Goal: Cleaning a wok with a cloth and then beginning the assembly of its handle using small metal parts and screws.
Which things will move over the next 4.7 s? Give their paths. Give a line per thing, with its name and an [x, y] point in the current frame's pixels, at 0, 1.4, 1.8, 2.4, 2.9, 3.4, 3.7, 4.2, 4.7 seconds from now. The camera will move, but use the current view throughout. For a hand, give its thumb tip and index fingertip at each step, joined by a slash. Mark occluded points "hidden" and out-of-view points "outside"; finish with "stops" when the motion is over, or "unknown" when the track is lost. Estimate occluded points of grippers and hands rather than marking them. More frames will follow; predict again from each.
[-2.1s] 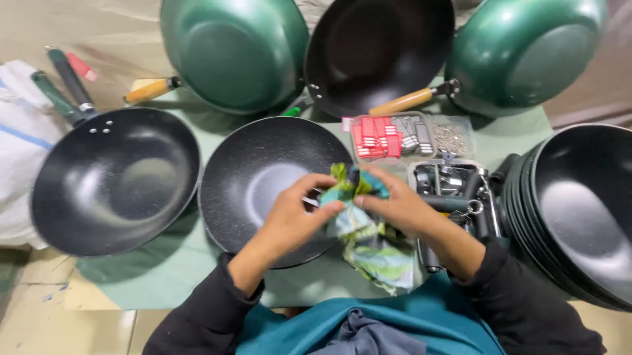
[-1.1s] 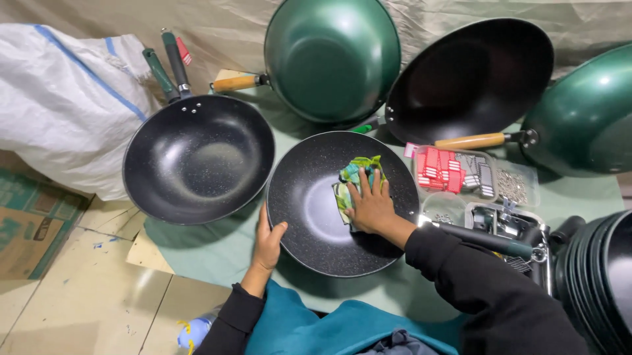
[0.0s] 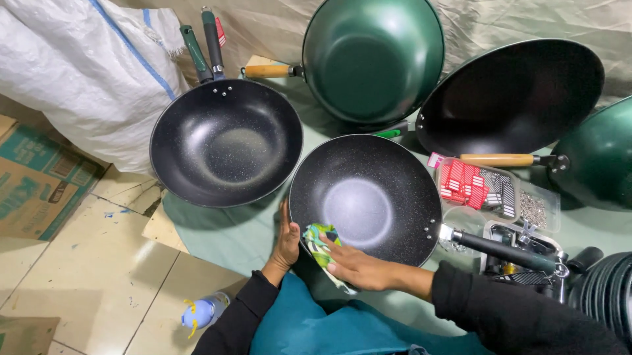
green patterned cloth: [326, 251] [306, 180] [326, 251] [385, 193] [317, 173] [333, 252] [379, 249] [359, 170] [309, 196]
left hand: [292, 224]/[287, 198] [297, 220]/[299, 192] [298, 219]/[297, 189] [297, 220]/[294, 188] [295, 221]/[293, 189] [295, 219]/[293, 188] [293, 210]/[289, 182] [292, 194]/[292, 176] [292, 194]/[292, 175]
right hand: [330, 269]/[312, 247] [295, 204]/[296, 175] [328, 263]/[312, 243] [365, 209]/[372, 191] [302, 190]/[304, 163] [331, 266]/[315, 245] [371, 268]/[366, 248] [344, 180]/[354, 166] [300, 215]/[304, 180]

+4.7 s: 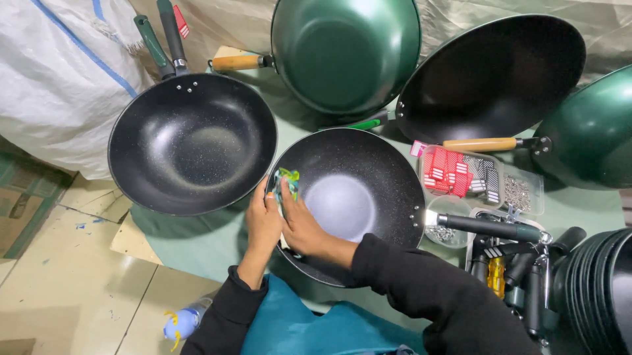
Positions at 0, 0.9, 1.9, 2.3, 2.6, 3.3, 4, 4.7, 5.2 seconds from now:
green patterned cloth: [286, 197] [352, 189] [297, 243] [365, 237] [360, 179] [302, 234] [404, 176] [286, 175] [342, 269]
right hand: [278, 218]/[280, 180] [344, 202]/[348, 178] [296, 260]/[280, 230] [366, 251]/[356, 238] [355, 189]/[350, 173] [288, 264]/[276, 239] [385, 194]/[382, 176] [264, 193]/[260, 161] [343, 312]/[312, 274]

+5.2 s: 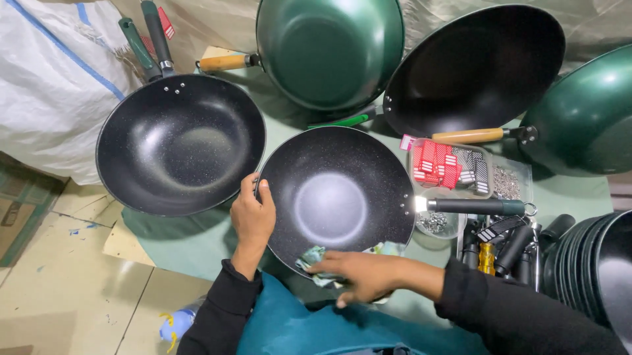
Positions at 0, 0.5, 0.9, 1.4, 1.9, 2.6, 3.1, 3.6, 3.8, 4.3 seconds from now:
green patterned cloth: [338, 264] [378, 179] [346, 182] [319, 194] [360, 251] [352, 155] [287, 189] [353, 260] [409, 236] [393, 165]
left hand: [262, 184]/[258, 176] [259, 186]/[258, 177] [254, 191]/[258, 177] [252, 190]/[256, 176] [254, 190]/[258, 175] [253, 191]/[257, 175] [256, 184]/[257, 174] [254, 192]/[256, 175] stops
right hand: [340, 306]/[308, 270] [377, 170]/[366, 152] [354, 177]/[345, 161] [307, 207]/[284, 192] [346, 274]/[340, 268] [317, 166]/[328, 137] [265, 209]/[259, 180] [330, 289]/[312, 269] [364, 262]/[372, 238] [369, 173]/[367, 133]

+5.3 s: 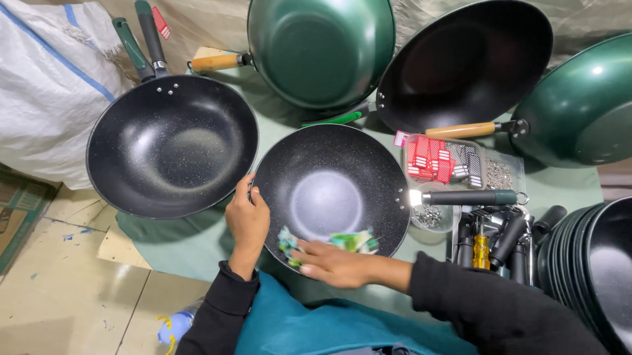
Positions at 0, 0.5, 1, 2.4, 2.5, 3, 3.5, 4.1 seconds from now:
green patterned cloth: [326, 247] [408, 206] [437, 178] [433, 189] [429, 190] [489, 182] [463, 184] [440, 194]
right hand: [303, 268]/[287, 254] [381, 226]/[381, 203] [440, 188]/[447, 179] [409, 215]/[407, 196] [417, 211]/[414, 197] [501, 182]/[495, 186] [465, 190]/[469, 188] [420, 211]/[416, 205]

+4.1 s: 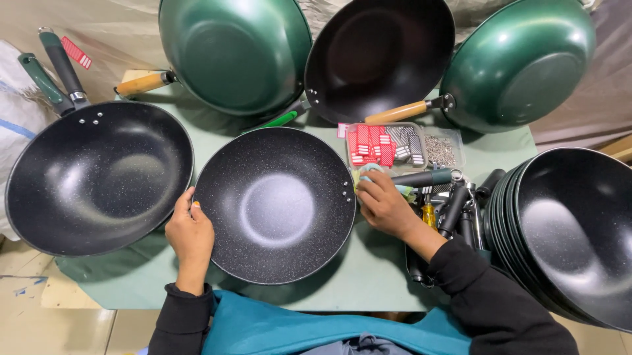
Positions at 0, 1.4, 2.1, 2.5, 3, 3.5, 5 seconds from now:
green patterned cloth: [375, 177] [368, 175] [370, 179] [396, 170] [438, 160] [441, 175] [453, 177]
right hand: [360, 197]/[356, 192] [381, 185]/[376, 169] [364, 193]/[360, 186] [402, 169]/[411, 171] [461, 146]/[457, 161] [452, 161]/[443, 157] [467, 146]/[462, 154]

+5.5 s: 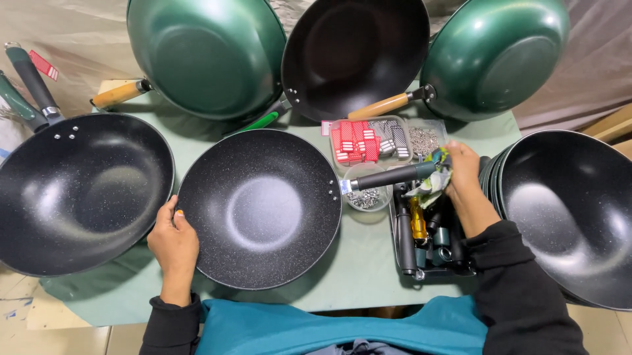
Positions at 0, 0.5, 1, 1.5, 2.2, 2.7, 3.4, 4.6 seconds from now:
green patterned cloth: [433, 177] [430, 172] [425, 155] [379, 189] [354, 210] [377, 184] [357, 184] [363, 190]
right hand: [445, 144]/[438, 148] [434, 143]/[436, 149] [433, 136]/[429, 143] [337, 176]/[338, 157] [339, 193]/[335, 174] [351, 181]/[358, 172] [346, 205]/[344, 203] [347, 209]/[349, 213]

